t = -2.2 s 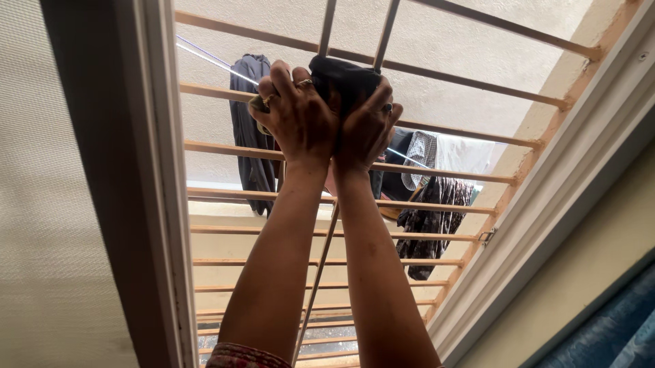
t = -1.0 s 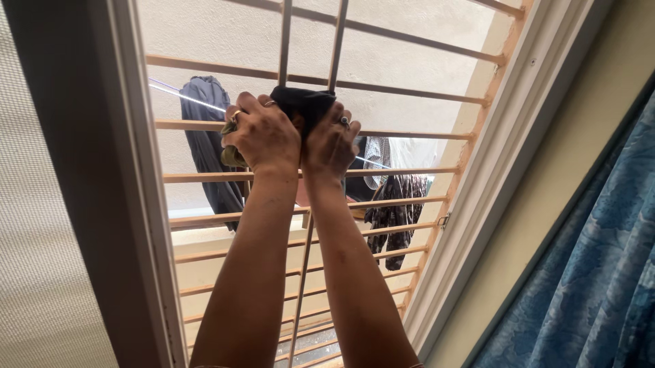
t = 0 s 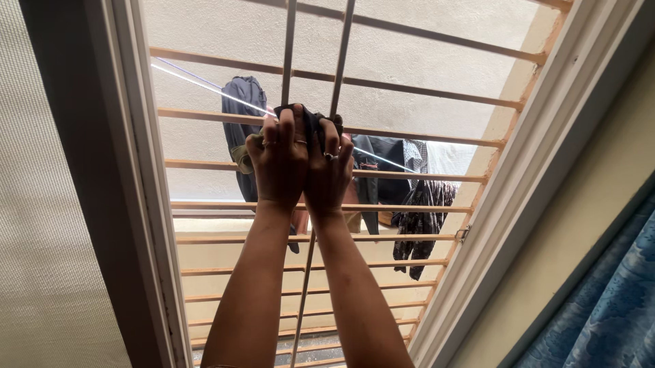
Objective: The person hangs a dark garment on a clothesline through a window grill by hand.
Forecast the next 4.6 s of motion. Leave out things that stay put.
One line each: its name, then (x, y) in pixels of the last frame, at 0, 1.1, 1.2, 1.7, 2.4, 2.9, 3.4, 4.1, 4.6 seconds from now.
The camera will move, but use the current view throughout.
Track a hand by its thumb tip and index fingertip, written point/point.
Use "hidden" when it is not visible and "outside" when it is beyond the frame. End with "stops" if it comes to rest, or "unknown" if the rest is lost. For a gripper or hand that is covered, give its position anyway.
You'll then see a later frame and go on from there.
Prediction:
dark navy and olive cloth: (305, 131) (295, 142) (296, 141) (301, 157) (291, 145) (291, 144) (289, 145) (279, 151) (282, 163)
left hand: (299, 131)/(288, 112) (298, 147)/(293, 121) (299, 148)/(295, 125) (301, 121)/(295, 117) (299, 135)/(291, 119) (299, 137)/(294, 117) (293, 139)/(289, 132) (279, 151)/(272, 139) (271, 147)/(241, 139)
right hand: (310, 139)/(314, 122) (299, 143)/(308, 119) (300, 143)/(308, 121) (315, 127)/(318, 117) (297, 135)/(304, 119) (298, 137)/(296, 116) (295, 137)/(298, 113) (292, 148)/(296, 123) (289, 149)/(319, 139)

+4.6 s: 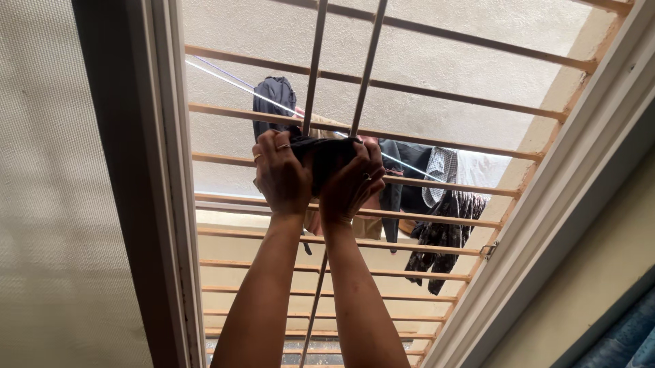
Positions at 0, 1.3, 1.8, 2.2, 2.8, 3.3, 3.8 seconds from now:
dark navy and olive cloth: (321, 162) (336, 151) (338, 152) (337, 157) (333, 162) (331, 180) (360, 96)
left hand: (313, 146)/(286, 136) (318, 133)/(315, 134) (323, 142)/(316, 135) (324, 153)/(315, 150) (310, 158)/(307, 159) (303, 161)/(300, 159) (325, 55)/(317, 50)
right hand: (329, 149)/(358, 141) (362, 139)/(365, 143) (362, 137)/(362, 148) (359, 148)/(373, 145) (340, 161)/(367, 154) (345, 178)/(363, 165) (380, 86)/(405, 76)

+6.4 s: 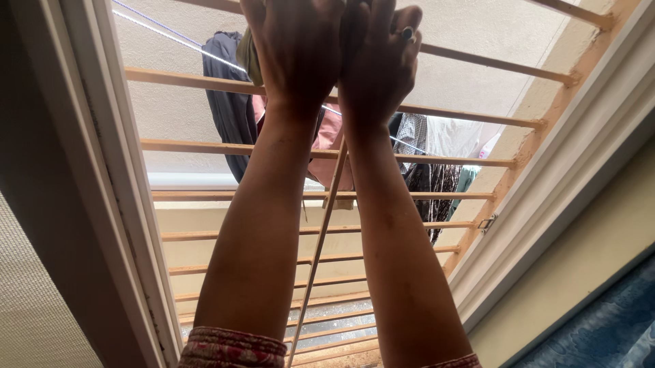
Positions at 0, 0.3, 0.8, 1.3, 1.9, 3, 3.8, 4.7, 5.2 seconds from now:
dark navy and olive cloth: (343, 26) (336, 24) (341, 37) (341, 47) (331, 78) (326, 133) (315, 136) (357, 214) (435, 157)
right hand: (353, 8)/(386, 0) (347, 12)/(383, 7) (337, 27)/(376, 22) (342, 42)/(377, 37) (342, 79)/(366, 73) (350, 118)/(346, 114) (337, 113)/(356, 129) (420, 192)/(356, 179) (430, 162)/(451, 126)

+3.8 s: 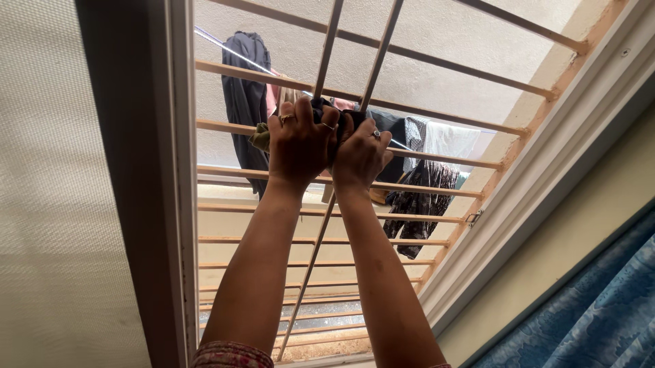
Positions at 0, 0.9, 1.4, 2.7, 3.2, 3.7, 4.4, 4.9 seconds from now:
dark navy and olive cloth: (327, 131) (358, 193) (420, 153) (317, 73) (302, 55) (304, 67) (306, 86) (310, 98)
left hand: (331, 120)/(323, 110) (378, 152)/(376, 131) (307, 66)/(319, 46) (281, 312)/(291, 301) unknown
right hand: (347, 114)/(360, 128) (407, 179)/(358, 167) (416, 156)/(434, 130) (297, 89)/(312, 50) (284, 86)/(288, 46) (278, 93)/(295, 54) (294, 110)/(291, 82) (286, 131)/(302, 106)

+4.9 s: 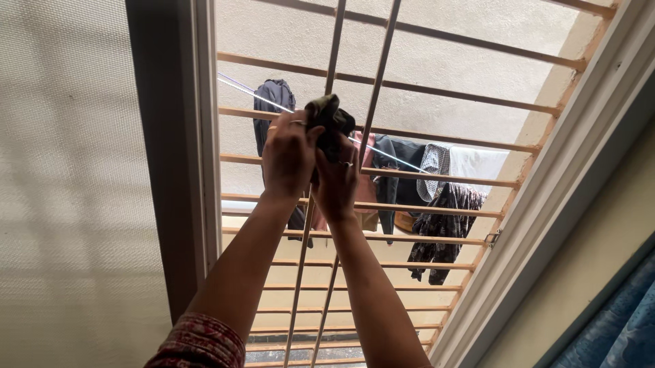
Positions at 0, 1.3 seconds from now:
dark navy and olive cloth: (329, 128) (321, 159)
left hand: (321, 128)/(307, 115) (317, 147)/(318, 142)
right hand: (310, 155)/(322, 135) (316, 162)/(338, 146)

